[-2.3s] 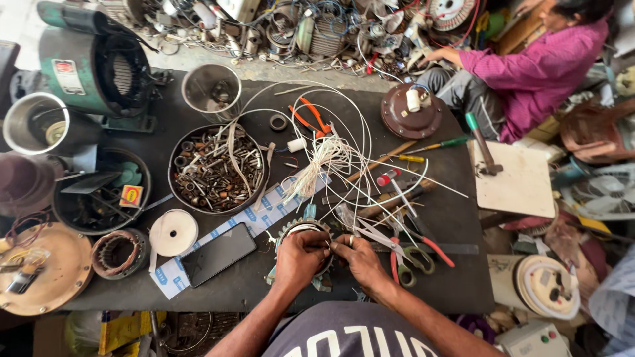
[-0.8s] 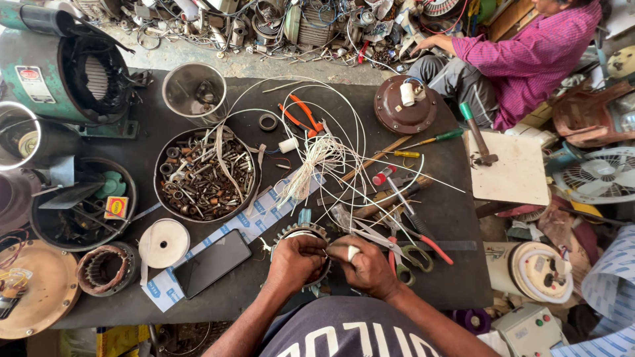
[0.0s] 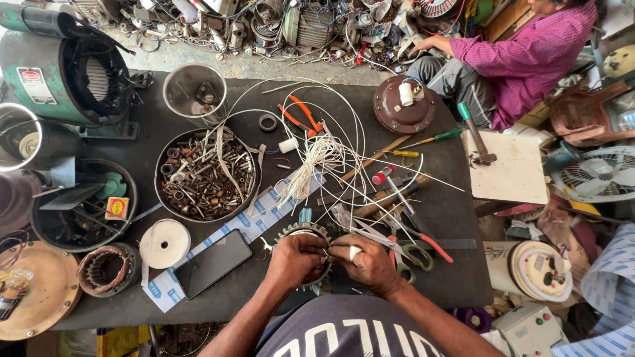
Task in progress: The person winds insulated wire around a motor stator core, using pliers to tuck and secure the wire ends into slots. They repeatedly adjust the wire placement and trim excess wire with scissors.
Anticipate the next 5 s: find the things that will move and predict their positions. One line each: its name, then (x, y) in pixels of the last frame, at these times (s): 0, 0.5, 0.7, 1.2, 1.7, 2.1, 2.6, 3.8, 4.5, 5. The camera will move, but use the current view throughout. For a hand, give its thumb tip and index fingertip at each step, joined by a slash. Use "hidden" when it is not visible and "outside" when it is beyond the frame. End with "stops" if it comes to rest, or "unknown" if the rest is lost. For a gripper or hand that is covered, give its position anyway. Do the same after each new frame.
right hand: (335, 258)/(330, 250) (341, 258)/(330, 251) (340, 257)/(330, 249) (341, 257)/(330, 250) (339, 242)/(341, 244) (340, 251)/(335, 245) (339, 250)/(334, 246) (342, 257)/(337, 245) (338, 258)/(334, 247) (426, 248)/(423, 227)

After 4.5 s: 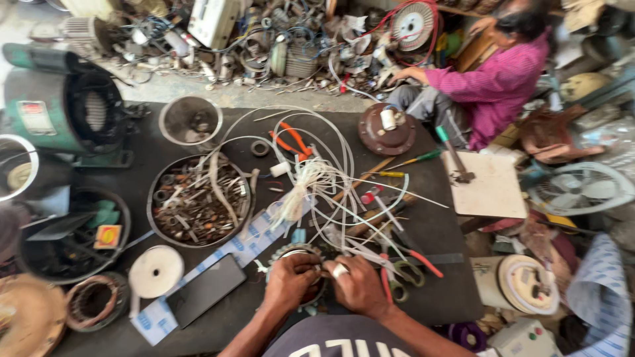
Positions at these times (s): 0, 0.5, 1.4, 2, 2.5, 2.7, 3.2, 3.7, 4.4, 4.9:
red-handled pliers: (391, 246) (389, 252) (457, 185) (506, 143) (373, 276) (362, 271) (362, 279) (358, 269) stops
left hand: (317, 271)/(320, 261) (311, 272)/(310, 261) (305, 272)/(301, 258) (307, 274)/(303, 259) (309, 270)/(304, 255) (310, 269)/(302, 258) (310, 267)/(294, 260) (308, 268)/(289, 263) stops
right hand: (332, 278)/(328, 267) (416, 265)/(412, 245) (462, 194)/(452, 195) (504, 176)/(489, 183) (387, 297)/(372, 279) (381, 287)/(372, 265) (382, 296)/(368, 280) (377, 278)/(376, 274) (383, 282)/(370, 274) (381, 278)/(377, 272)

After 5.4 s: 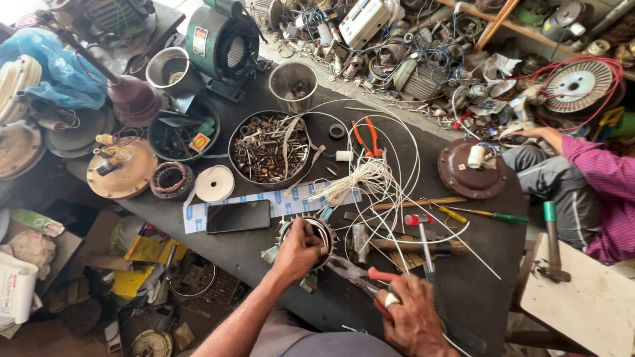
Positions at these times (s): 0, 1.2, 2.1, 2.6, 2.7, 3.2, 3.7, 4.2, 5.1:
red-handled pliers: (363, 277) (364, 274) (435, 266) (442, 242) stops
green-handled scissors: (365, 289) (365, 289) (365, 289) (405, 304) (400, 300) (372, 306) (329, 281) (323, 281) (403, 295)
left hand: (324, 249)/(308, 235) (324, 248)/(310, 234) (328, 247)/(318, 232) (324, 252)/(320, 233) (324, 252)/(321, 234) (326, 255)/(324, 239) stops
right hand: (382, 310)/(380, 295) (383, 303)/(381, 293) (435, 293)/(441, 279) (423, 331)/(423, 316) (420, 331)/(420, 311) (382, 348)/(381, 342) (312, 312)/(338, 313) (313, 310)/(329, 312) (379, 321)/(410, 324)

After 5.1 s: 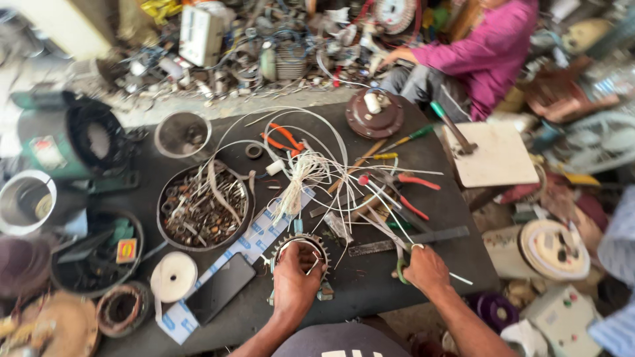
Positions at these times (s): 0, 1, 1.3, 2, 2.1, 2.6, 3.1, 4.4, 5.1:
left hand: (322, 265)/(311, 253) (318, 271)/(309, 266) (314, 270)/(311, 271) (316, 262)/(310, 262) (318, 260)/(308, 259) (316, 284)/(310, 277) (323, 284)/(311, 272) (321, 273)/(316, 273) (331, 278)/(312, 269)
right hand: (392, 275)/(413, 258) (336, 246)/(321, 240) (319, 254)/(309, 255) (320, 254)/(311, 255) (323, 254)/(308, 254) (323, 263)/(312, 264) (324, 247)/(300, 251) (326, 260)/(307, 263) (324, 260)/(315, 259)

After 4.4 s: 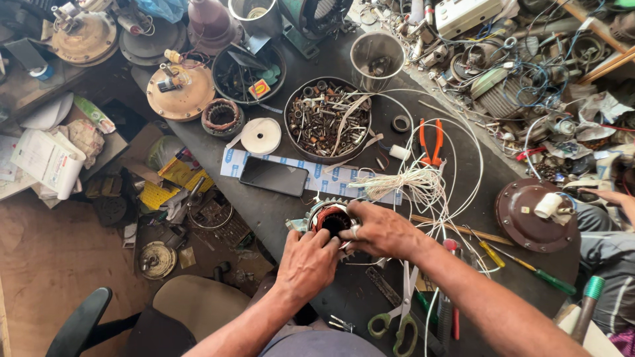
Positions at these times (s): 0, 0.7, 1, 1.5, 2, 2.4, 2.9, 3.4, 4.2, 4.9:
left hand: (337, 253)/(334, 248) (338, 264)/(335, 243) (333, 266)/(331, 230) (318, 259)/(326, 237) (317, 252)/(314, 207) (328, 236)/(313, 193) (329, 239)/(320, 209) (328, 229)/(320, 215) (324, 224)/(320, 217) (324, 223)/(323, 211)
right hand: (350, 251)/(337, 235) (348, 249)/(343, 240) (350, 243)/(339, 225) (340, 265)/(334, 239) (342, 256)/(355, 216) (337, 230)/(362, 208) (335, 229)/(331, 216) (336, 226)/(332, 213) (336, 218)/(327, 199) (338, 218)/(337, 209)

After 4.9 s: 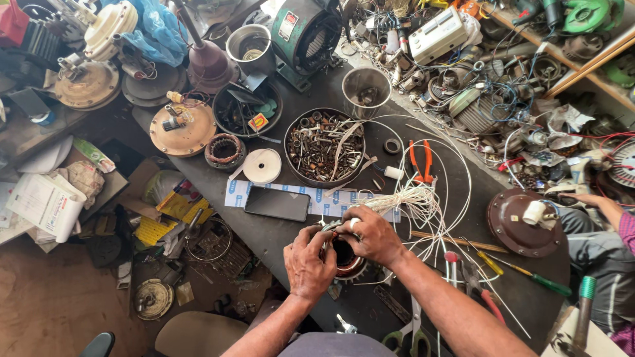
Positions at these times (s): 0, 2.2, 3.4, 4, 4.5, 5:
left hand: (330, 245)/(328, 234) (316, 275)/(336, 249) (318, 230)/(318, 219) (358, 300)/(362, 285) (342, 291)/(343, 287) (324, 287)/(329, 282)

